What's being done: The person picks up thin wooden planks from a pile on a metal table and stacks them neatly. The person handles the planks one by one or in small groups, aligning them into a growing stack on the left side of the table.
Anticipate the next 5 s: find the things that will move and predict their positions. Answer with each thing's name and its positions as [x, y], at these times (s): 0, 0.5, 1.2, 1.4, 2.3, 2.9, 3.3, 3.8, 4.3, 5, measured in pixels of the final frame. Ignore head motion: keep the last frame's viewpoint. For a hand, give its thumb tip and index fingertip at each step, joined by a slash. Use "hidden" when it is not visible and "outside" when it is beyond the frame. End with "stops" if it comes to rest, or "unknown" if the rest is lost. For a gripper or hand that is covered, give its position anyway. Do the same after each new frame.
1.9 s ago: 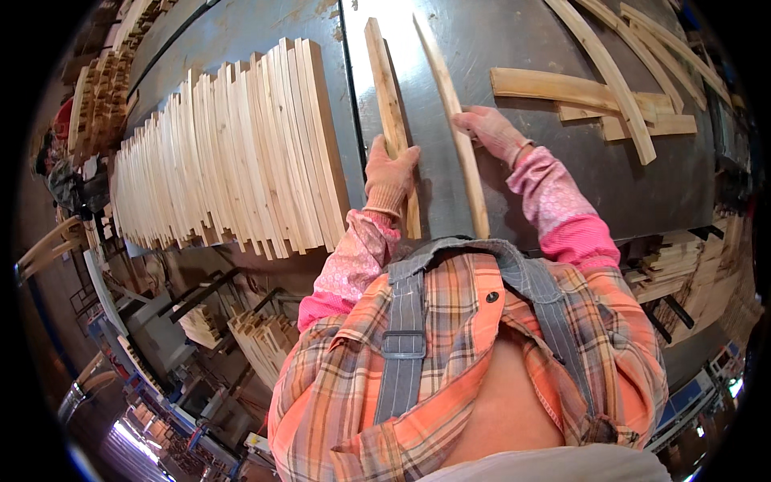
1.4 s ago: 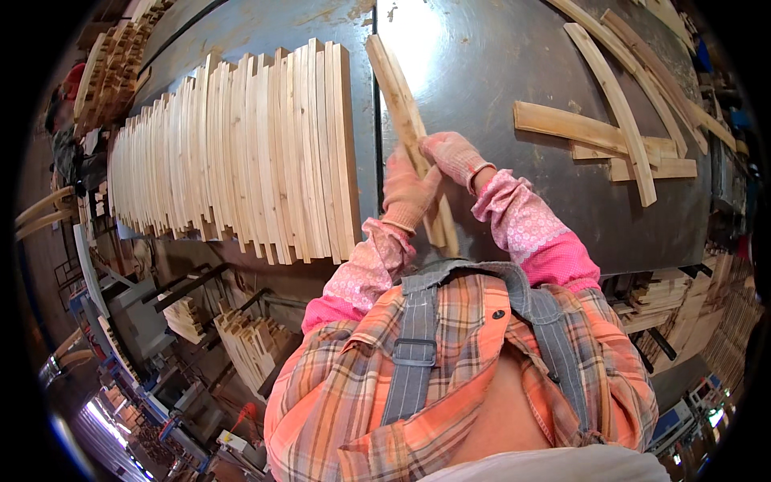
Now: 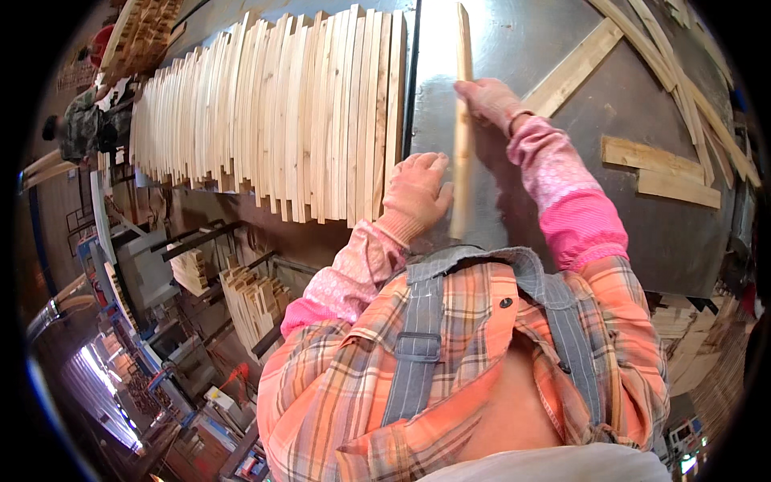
wide wooden plank: [572, 70] [572, 70] [572, 84] [560, 84] [435, 109] [457, 108] [460, 99] [460, 99] [460, 99] hidden
curved pale wooden plank: [463, 120] [389, 116] [300, 157] [300, 157] [300, 157] [300, 157] hidden hidden hidden hidden
rough yellowish wooden plank: [653, 159] [653, 159] [653, 159] [653, 159] [653, 159] [653, 186] [634, 188] hidden hidden hidden
curved wooden plank: hidden [688, 69] [667, 51] [634, 23] [450, 101] [464, 114] [464, 107] [464, 107] [464, 107] hidden
curved tan wooden plank: hidden hidden hidden hidden hidden hidden [726, 139] [726, 139] [724, 124] [694, 106]
left hand: [450, 188]/[441, 159] [427, 158]/[417, 125] [520, 161]/[502, 114] [521, 152]/[498, 115] [459, 144]/[440, 136] [449, 136]/[418, 107] [446, 143]/[417, 110] [456, 136]/[424, 102] [611, 139]/[607, 117] [716, 111]/[716, 92]
right hand: [458, 86]/[472, 98] [512, 70]/[523, 64] [675, 118]/[684, 111] [647, 84]/[653, 66] [461, 228]/[466, 206] [618, 192]/[647, 204] [611, 233]/[609, 229] [694, 77]/[697, 78] [722, 141]/[729, 152] [689, 148]/[691, 150]

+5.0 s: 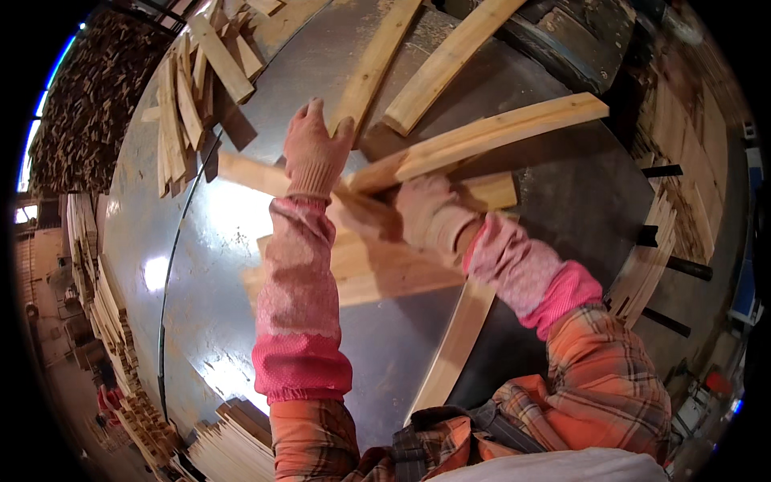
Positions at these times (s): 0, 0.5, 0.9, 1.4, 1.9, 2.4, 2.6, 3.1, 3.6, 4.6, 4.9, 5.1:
smooth wooden plank: [458, 337] [458, 337] [458, 337] [458, 337] [458, 337] [423, 405] [377, 383] [334, 409] stops
curved tan wooden plank: [331, 199] [335, 254] [340, 353] [342, 358] [344, 383] [329, 383] stops
long wooden plank: [377, 63] [367, 87] [339, 210] [272, 446] [303, 460] [306, 468] [307, 466] [295, 456] [310, 464] stops
broad arched wooden plank: hidden hidden hidden hidden hidden hidden hidden [295, 462] [295, 462] [295, 454] [280, 473] [294, 478]
left hand: [347, 120]/[315, 100] [358, 161]/[334, 153] [330, 298]/[329, 279] [320, 474]/[325, 448] [354, 480]/[352, 461] outside/[345, 465] [357, 480]/[349, 464] [343, 473]/[327, 467] outside/[321, 476] outside outside outside
right hand: [399, 233]/[414, 205] [395, 294]/[397, 251] [388, 377]/[376, 339] [411, 385]/[391, 339] [426, 401]/[395, 378] [477, 396]/[440, 376] [450, 420]/[424, 389] [331, 456]/[334, 442] [343, 412]/[332, 392] [216, 410]/[214, 396] [208, 422]/[204, 403] [234, 425]/[239, 409]

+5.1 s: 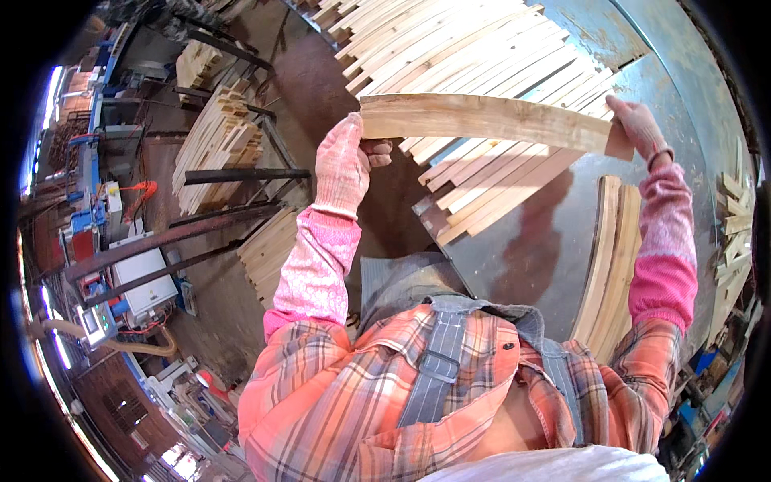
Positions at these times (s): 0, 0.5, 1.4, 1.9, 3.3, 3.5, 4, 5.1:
broad arched wooden plank: [494, 118] [495, 224] [420, 326] [396, 307] [440, 228] [449, 213] [606, 323] [628, 431]
left hand: [350, 117]/[366, 116] [332, 170]/[347, 170] [283, 213]/[297, 210] [284, 202]/[292, 191] [327, 80]/[369, 61] [343, 69]/[383, 52] [588, 139]/[587, 145] [579, 260]/[574, 249]
right hand: [607, 95]/[608, 110] [614, 211]/[606, 217] [513, 349]/[512, 336] [490, 337]/[488, 326] [476, 318]/[520, 289] [479, 310]/[521, 286] [499, 340]/[502, 324] [558, 401]/[564, 395]

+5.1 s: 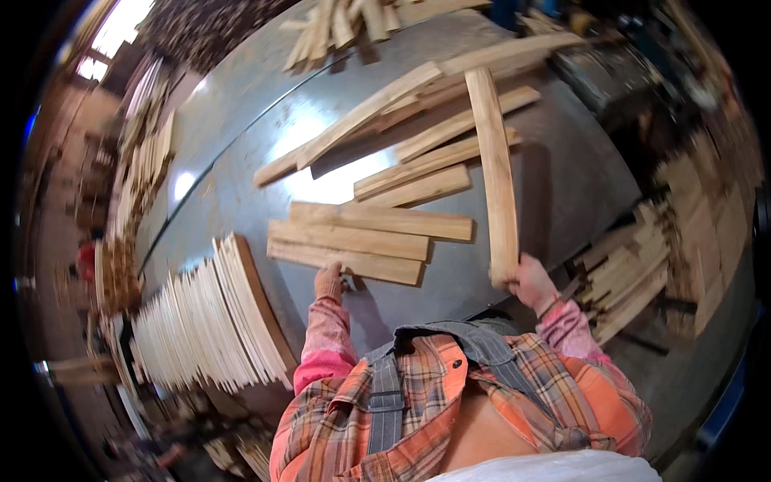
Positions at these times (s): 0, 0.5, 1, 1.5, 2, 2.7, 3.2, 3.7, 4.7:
smooth wooden plank: [343, 261] [343, 261] [343, 261] [323, 265] [286, 273] [265, 272] [263, 286] [259, 288] hidden
curved tan wooden plank: [349, 240] [349, 240] [349, 240] [333, 255] [290, 267] [271, 269] [269, 284] [264, 287] hidden
flat tan wooden plank: [383, 219] [363, 216] [336, 215] [342, 245] [298, 267] [278, 269] [277, 283] [271, 286] hidden
broad arched wooden plank: [496, 169] [208, 245] [208, 245] [208, 245] [208, 245] [214, 223] [334, 157] [325, 164] [308, 146]
light curved wooden plank: hidden hidden hidden hidden hidden hidden [416, 78] [416, 78] [378, 93]
left hand: [342, 262]/[339, 264] [328, 272]/[325, 276] [331, 281]/[328, 289] [318, 262]/[327, 264] [312, 279]/[278, 279] [290, 307]/[265, 299] [284, 306]/[264, 291] [278, 304]/[257, 296] [278, 290]/[254, 280]
right hand: [503, 268]/[500, 257] [389, 212]/[386, 197] [387, 231]/[383, 211] [360, 293]/[367, 259] [317, 324]/[326, 305] [278, 218]/[278, 204] [405, 124]/[402, 113] [385, 149]/[373, 134] [337, 129]/[325, 111]

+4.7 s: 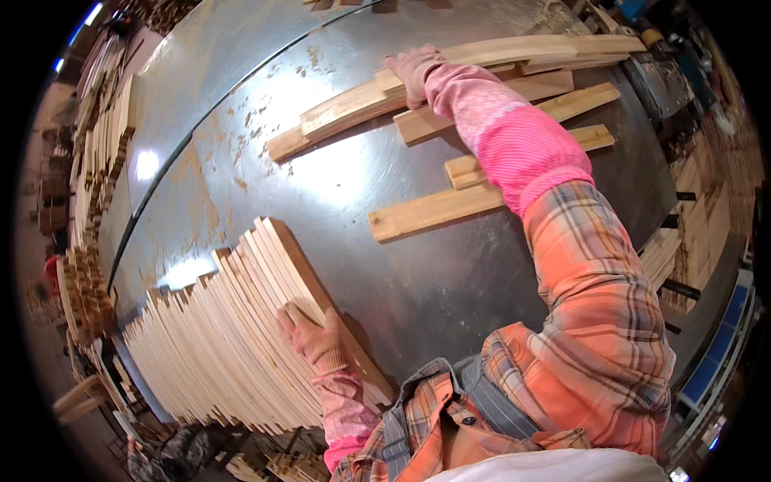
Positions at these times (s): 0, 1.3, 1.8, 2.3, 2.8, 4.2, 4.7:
light curved wooden plank: [482, 54] [479, 67] [445, 74] [356, 279] [350, 282] [332, 296] [336, 297]
left hand: [327, 314]/[289, 305] [349, 304]/[302, 293] [355, 316]/[313, 305] [353, 315]/[310, 303] [355, 309]/[310, 298] [353, 320]/[312, 308] [352, 310]/[308, 307]
right hand: [405, 88]/[385, 61] [323, 288]/[344, 277] [450, 84]/[434, 64] [327, 230]/[346, 214] [370, 291]/[379, 277] [396, 91]/[379, 72] [401, 315]/[401, 278]

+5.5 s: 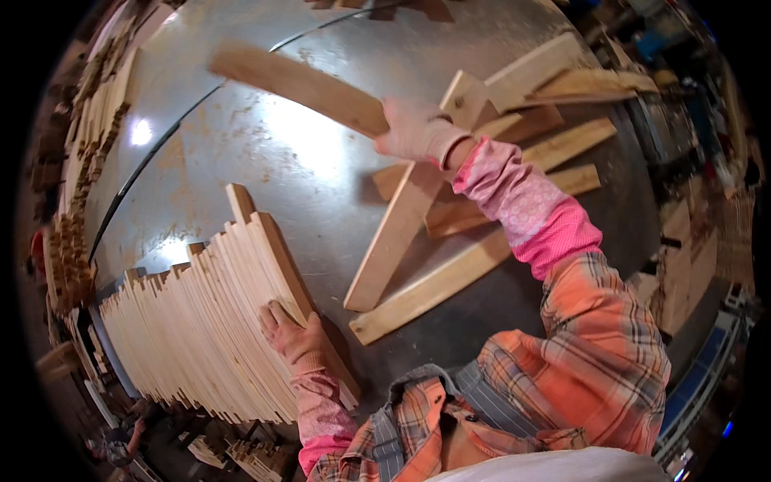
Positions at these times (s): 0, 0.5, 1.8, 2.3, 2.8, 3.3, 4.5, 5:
broad flat wooden plank: [407, 199] [407, 199] [302, 289] [278, 275] [278, 275] hidden hidden hidden
narrow brownish wooden plank: hidden hidden [366, 130] [376, 203] hidden hidden hidden hidden
bowed pale wooden plank: hidden hidden hidden hidden hidden [437, 80] [437, 80] [483, 101]
left hand: [312, 317]/[272, 302] [312, 312]/[275, 297] [333, 319]/[295, 301] [319, 308]/[279, 289] [322, 299]/[281, 279] [291, 315]/[264, 299] [284, 96]/[272, 75] [494, 108]/[487, 99]
right hand: [383, 144]/[392, 120] [344, 123]/[339, 112] [404, 137]/[395, 118] [386, 209]/[391, 195] [329, 227]/[339, 228] [268, 299]/[284, 297] [499, 147]/[492, 152] [485, 119]/[493, 119]

